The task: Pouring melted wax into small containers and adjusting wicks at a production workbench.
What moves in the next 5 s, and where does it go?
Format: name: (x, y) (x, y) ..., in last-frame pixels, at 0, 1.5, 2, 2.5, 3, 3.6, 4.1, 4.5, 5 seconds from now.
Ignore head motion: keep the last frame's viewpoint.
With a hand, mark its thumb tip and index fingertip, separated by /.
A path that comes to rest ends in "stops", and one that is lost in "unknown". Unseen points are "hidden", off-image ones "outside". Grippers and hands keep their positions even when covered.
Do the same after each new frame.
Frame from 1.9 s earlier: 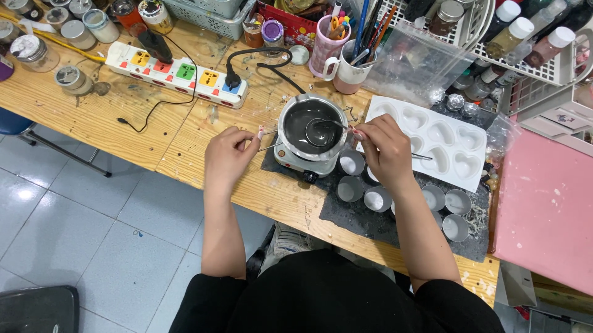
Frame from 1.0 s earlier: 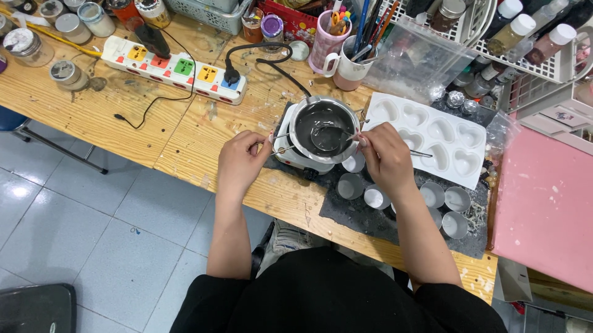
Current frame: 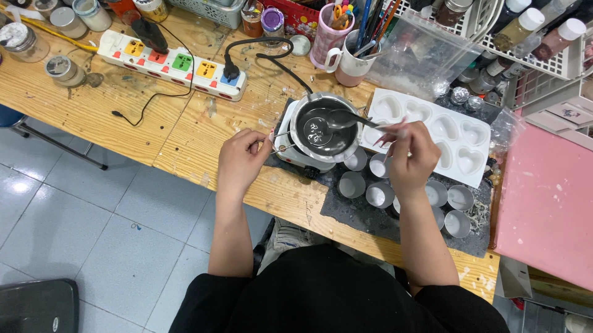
metal spoon: (357, 120) (353, 133) (348, 132) (357, 133) (357, 130) stops
metal tweezers: (428, 154) (428, 154) (428, 154) (428, 154) (428, 154) (428, 154) (413, 144) (428, 109) (378, 113)
left hand: (271, 139)/(266, 142) (272, 142)/(267, 144) (271, 143)/(267, 144) (272, 142)/(267, 144) (273, 143)/(269, 144) (274, 147)/(269, 146) stops
right hand: (404, 125)/(391, 129) (381, 137)/(376, 138) (371, 134)/(367, 134) (388, 127)/(378, 131) (386, 127)/(377, 129) (418, 156)/(418, 138) (413, 157)/(415, 146) (431, 134)/(431, 118) (401, 119)/(397, 111)

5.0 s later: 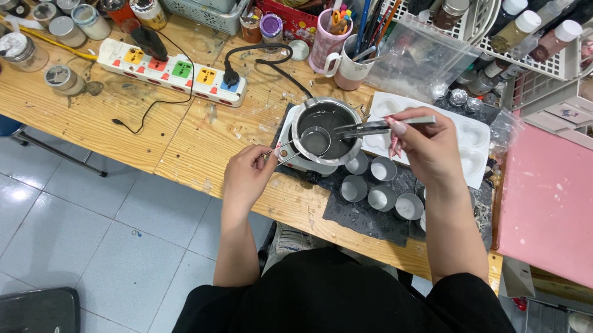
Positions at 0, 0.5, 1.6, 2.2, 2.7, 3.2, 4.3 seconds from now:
metal tweezers: (385, 124) (351, 126) (344, 136) (351, 150) (363, 179) (374, 192) (388, 188)
small aluminum tealight cup: (315, 141) (315, 141) (315, 141) (330, 135) (330, 144) (335, 149) (336, 139)
left hand: (275, 157)/(272, 154) (276, 157)/(274, 154) (276, 154)/(273, 154) (276, 155)/(273, 154) (275, 154)/(272, 154) (273, 151)/(271, 155) (263, 145)/(262, 153)
right hand: (400, 124)/(396, 116) (366, 117)/(365, 114) (335, 130)/(340, 117) (351, 142)/(339, 133) (350, 165)/(349, 177) (353, 171)/(353, 186) (351, 157)/(354, 172)

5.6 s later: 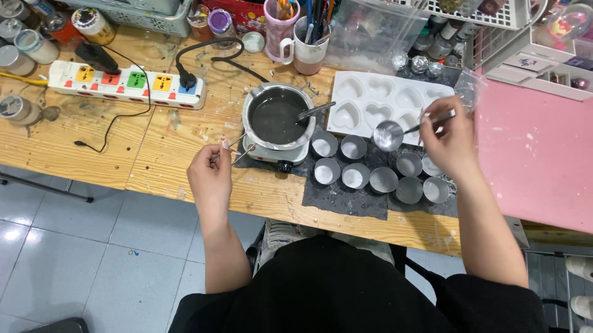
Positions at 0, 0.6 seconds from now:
metal tweezers: (427, 123) (411, 157)
small aluminum tealight cup: (387, 135) (381, 152)
right hand: (423, 118)/(434, 107) (408, 159)/(411, 142)

